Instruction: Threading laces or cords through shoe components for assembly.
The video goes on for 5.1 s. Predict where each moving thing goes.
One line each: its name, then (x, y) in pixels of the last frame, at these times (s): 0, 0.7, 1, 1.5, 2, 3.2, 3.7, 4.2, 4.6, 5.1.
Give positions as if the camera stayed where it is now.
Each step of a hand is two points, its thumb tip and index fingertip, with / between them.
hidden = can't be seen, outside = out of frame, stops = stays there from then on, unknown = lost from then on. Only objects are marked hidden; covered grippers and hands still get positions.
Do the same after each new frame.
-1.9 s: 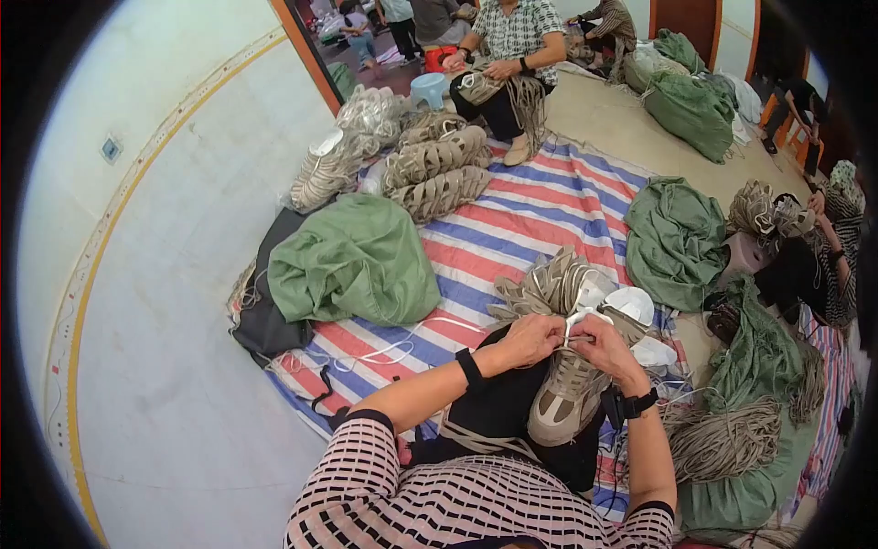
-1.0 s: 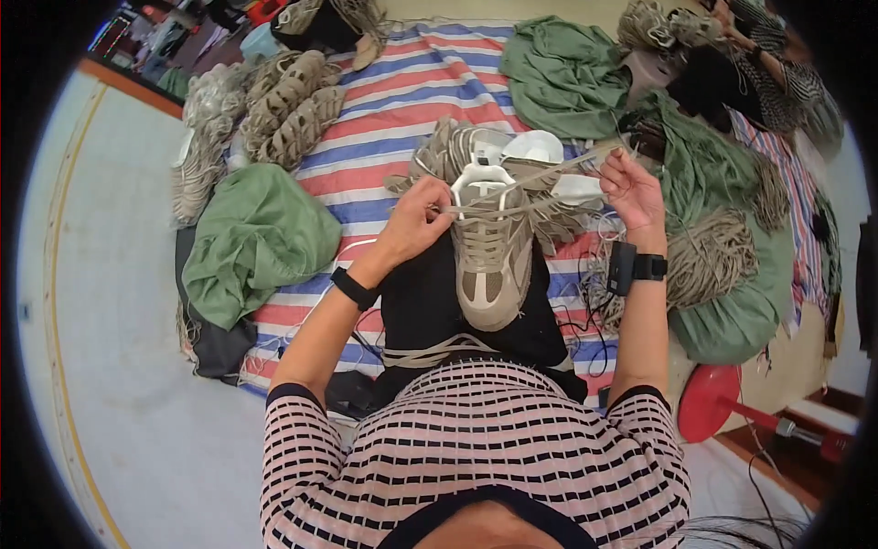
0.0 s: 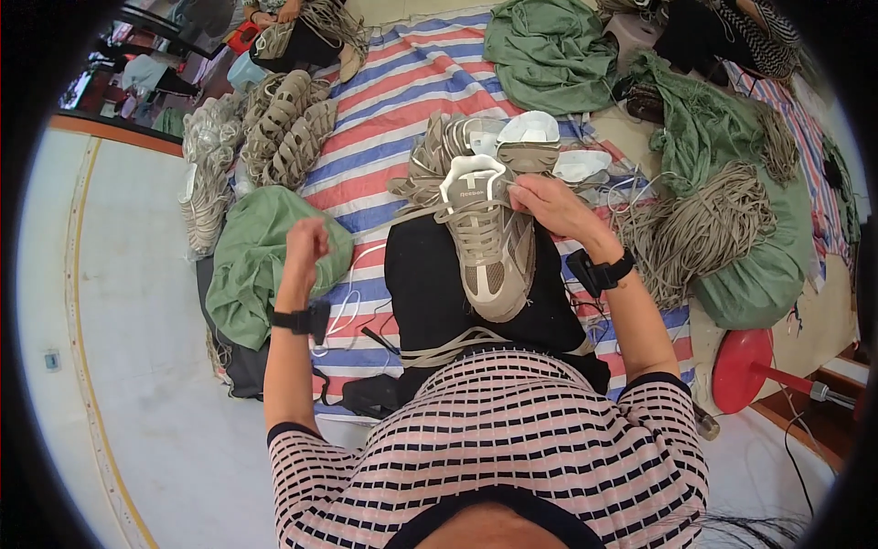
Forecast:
flat beige shoelace: (471, 214) (484, 234) (484, 229) (482, 227) (474, 218) (487, 230) (484, 230) (488, 228) (479, 210) (481, 218)
left hand: (321, 221)/(324, 226) (483, 201)/(485, 192) (487, 206)/(494, 191) (486, 202)/(484, 195) (307, 215)/(302, 210) (474, 219)/(473, 208) (470, 230)/(469, 205) (468, 240)/(466, 215) (452, 220)/(451, 198) (452, 211)/(451, 200)
right hand: (515, 188)/(518, 201) (509, 201)/(521, 217) (504, 206)/(512, 213) (497, 205)/(514, 211) (515, 213)/(504, 211) (505, 214)/(502, 199) (504, 221)/(497, 206) (516, 212)/(505, 200) (512, 195)/(509, 185) (509, 203)/(504, 189)

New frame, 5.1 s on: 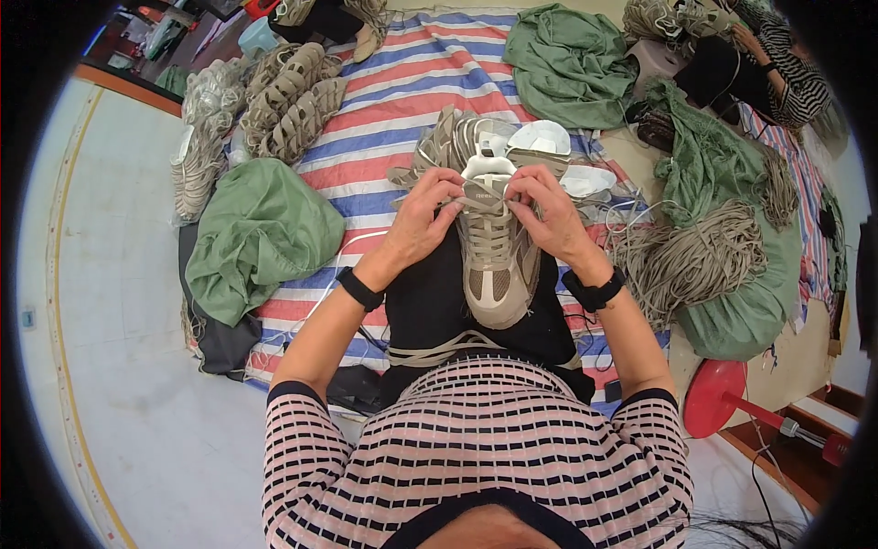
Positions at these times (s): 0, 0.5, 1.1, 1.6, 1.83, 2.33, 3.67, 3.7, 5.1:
laced beige sneaker upper: (495, 251) (495, 251) (496, 253) (494, 250) (498, 248) (497, 246) (638, 177) (645, 182) (509, 274)
flat beige shoelace: (487, 220) (487, 222) (486, 223) (483, 215) (487, 214) (487, 214) (672, 164) (680, 170) hidden
stack of unlaced beige sneaker uppers: hidden hidden hidden hidden hidden hidden (516, 250) (519, 249) (497, 193)
left hand: (458, 209)/(459, 197) (466, 226)/(467, 204) (458, 233)/(456, 217) (441, 216)/(445, 199) (405, 241)/(417, 205) outside (502, 227)/(478, 191) (504, 224)/(477, 187) (472, 157)/(445, 143)
right hand: (517, 208)/(514, 193) (511, 218)/(509, 208) (507, 225)/(513, 223) (513, 197)/(509, 207) (527, 172)/(518, 169) (495, 169)/(491, 160) (647, 148)/(621, 136) (655, 155)/(629, 141) (515, 170)/(502, 164)

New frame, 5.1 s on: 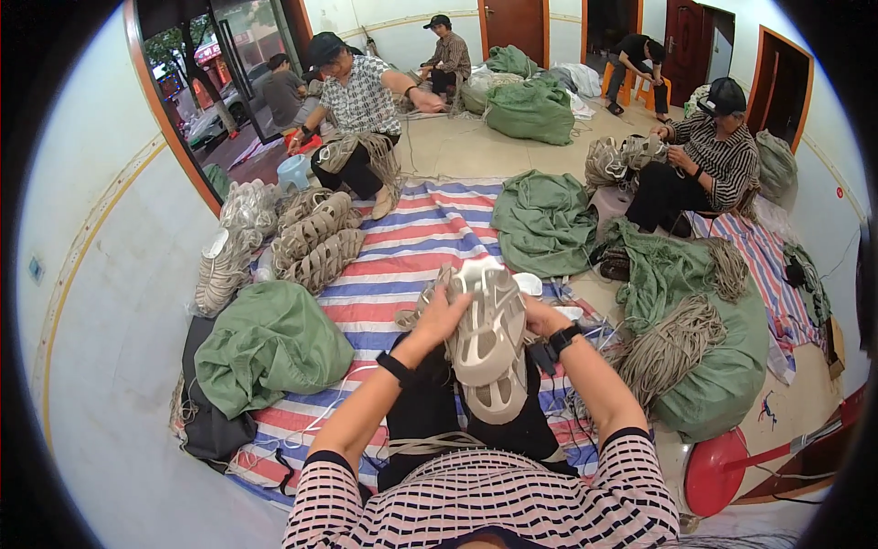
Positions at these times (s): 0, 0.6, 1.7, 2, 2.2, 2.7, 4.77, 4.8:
stack of unlaced beige sneaker uppers: (484, 323) (504, 352) (504, 311) (491, 345) (486, 359) (489, 369) (498, 366) (499, 365)
left hand: (466, 293)/(446, 286) (489, 332)/(459, 308) (461, 369)/(456, 367) (455, 379)/(449, 374) (447, 388)/(442, 373) (477, 412)/(458, 327) (477, 428)/(475, 424) (481, 423)/(479, 420)
right hand: (498, 304)/(488, 301) (507, 269)/(489, 274) (516, 253)/(506, 251) (500, 287)/(492, 284) (497, 291)/(487, 285) (490, 298)/(480, 293) (499, 311)/(496, 307) (499, 310)/(496, 306)

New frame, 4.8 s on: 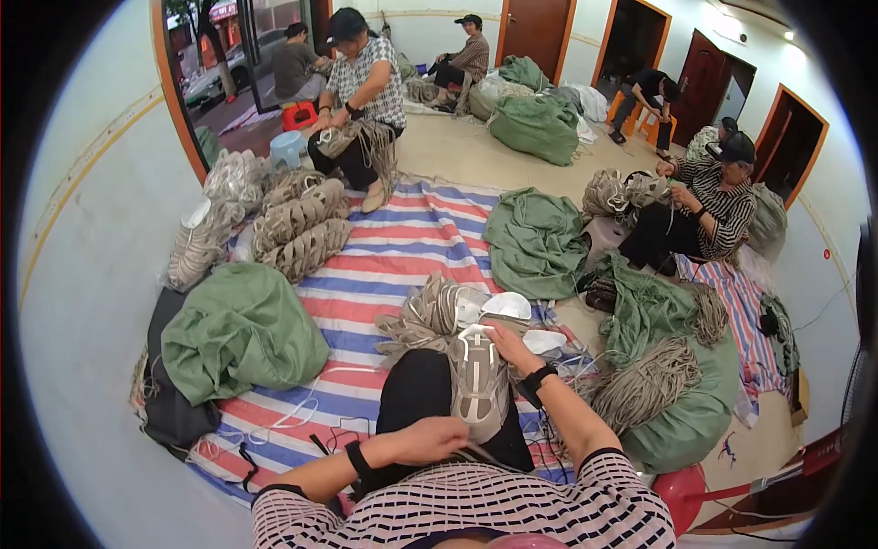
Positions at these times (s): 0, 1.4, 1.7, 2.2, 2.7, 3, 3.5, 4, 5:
flat beige shoelace: (475, 449) (496, 353) (486, 363) (483, 377) (477, 391) stops
left hand: (465, 445)/(462, 442) (479, 356)/(474, 359) (446, 361)/(441, 370) (485, 379)/(480, 386) (464, 382)/(455, 383) (468, 388)/(453, 389) stops
right hand: (486, 329)/(482, 324) (531, 317)/(520, 308) (532, 360)/(529, 370) (487, 377)/(482, 370) (493, 389)/(492, 383) (495, 391)/(495, 387) (494, 388)/(495, 386) (493, 386)/(495, 384) (487, 394)/(490, 391)

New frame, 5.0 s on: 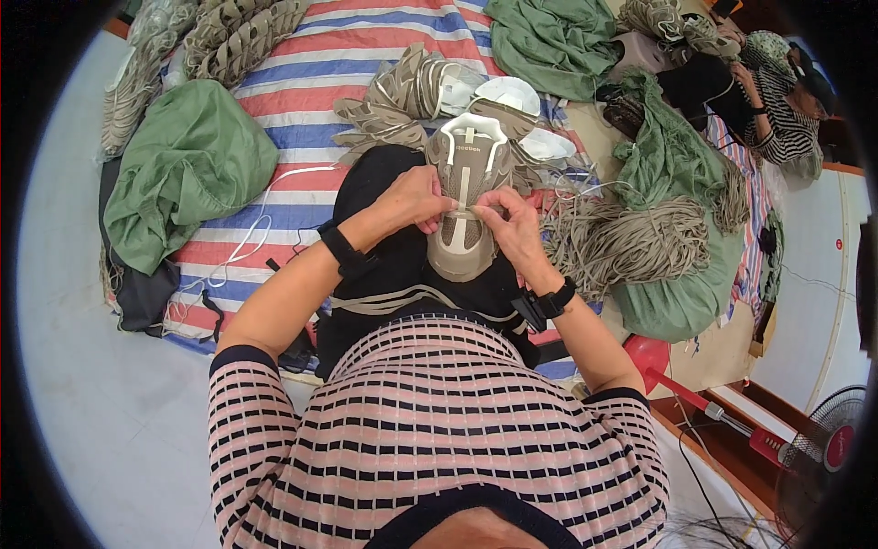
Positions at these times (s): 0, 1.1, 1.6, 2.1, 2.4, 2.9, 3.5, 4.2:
flat beige shoelace: (465, 210) (462, 207) (465, 182) (464, 190) (462, 192) (327, 190) (414, 246) (445, 203)
left hand: (455, 204)/(435, 198) (449, 212)/(439, 206) (452, 198)/(453, 180) (445, 201)/(448, 191) (441, 199)/(449, 192) (54, 252)/(48, 259) (70, 182)/(74, 184) outside
right hand: (478, 212)/(482, 209) (474, 200)/(474, 201) (477, 197)/(476, 191) (472, 193)/(469, 187) (467, 203)/(469, 190) (477, 206)/(482, 194) unknown

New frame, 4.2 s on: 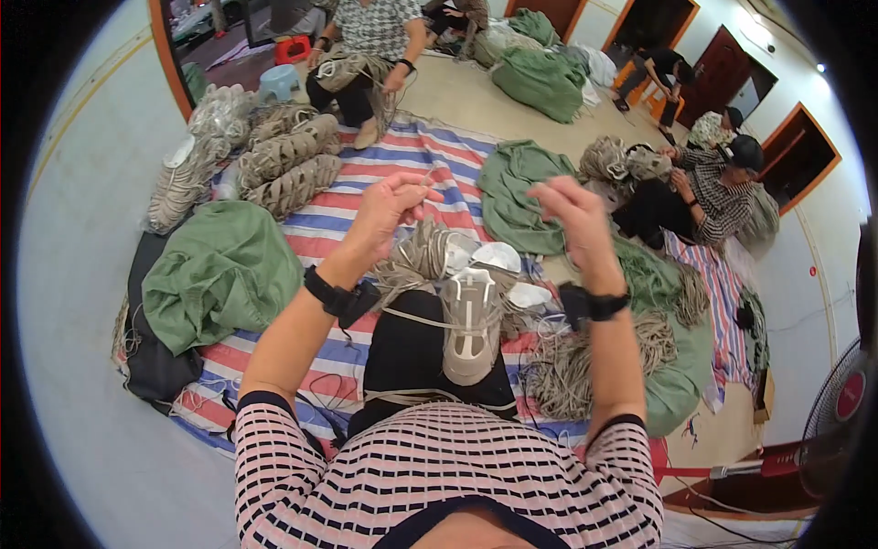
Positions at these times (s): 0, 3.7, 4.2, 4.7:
flat beige shoelace: (460, 328) (457, 333) (468, 356) (427, 359)
left hand: (426, 186)/(429, 180) (266, 273)/(269, 288) (451, 360)/(445, 369) (335, 370)/(334, 377)
right hand: (545, 192)/(535, 196) (725, 348)/(720, 341) (457, 365)/(448, 318) (465, 380)/(466, 388)

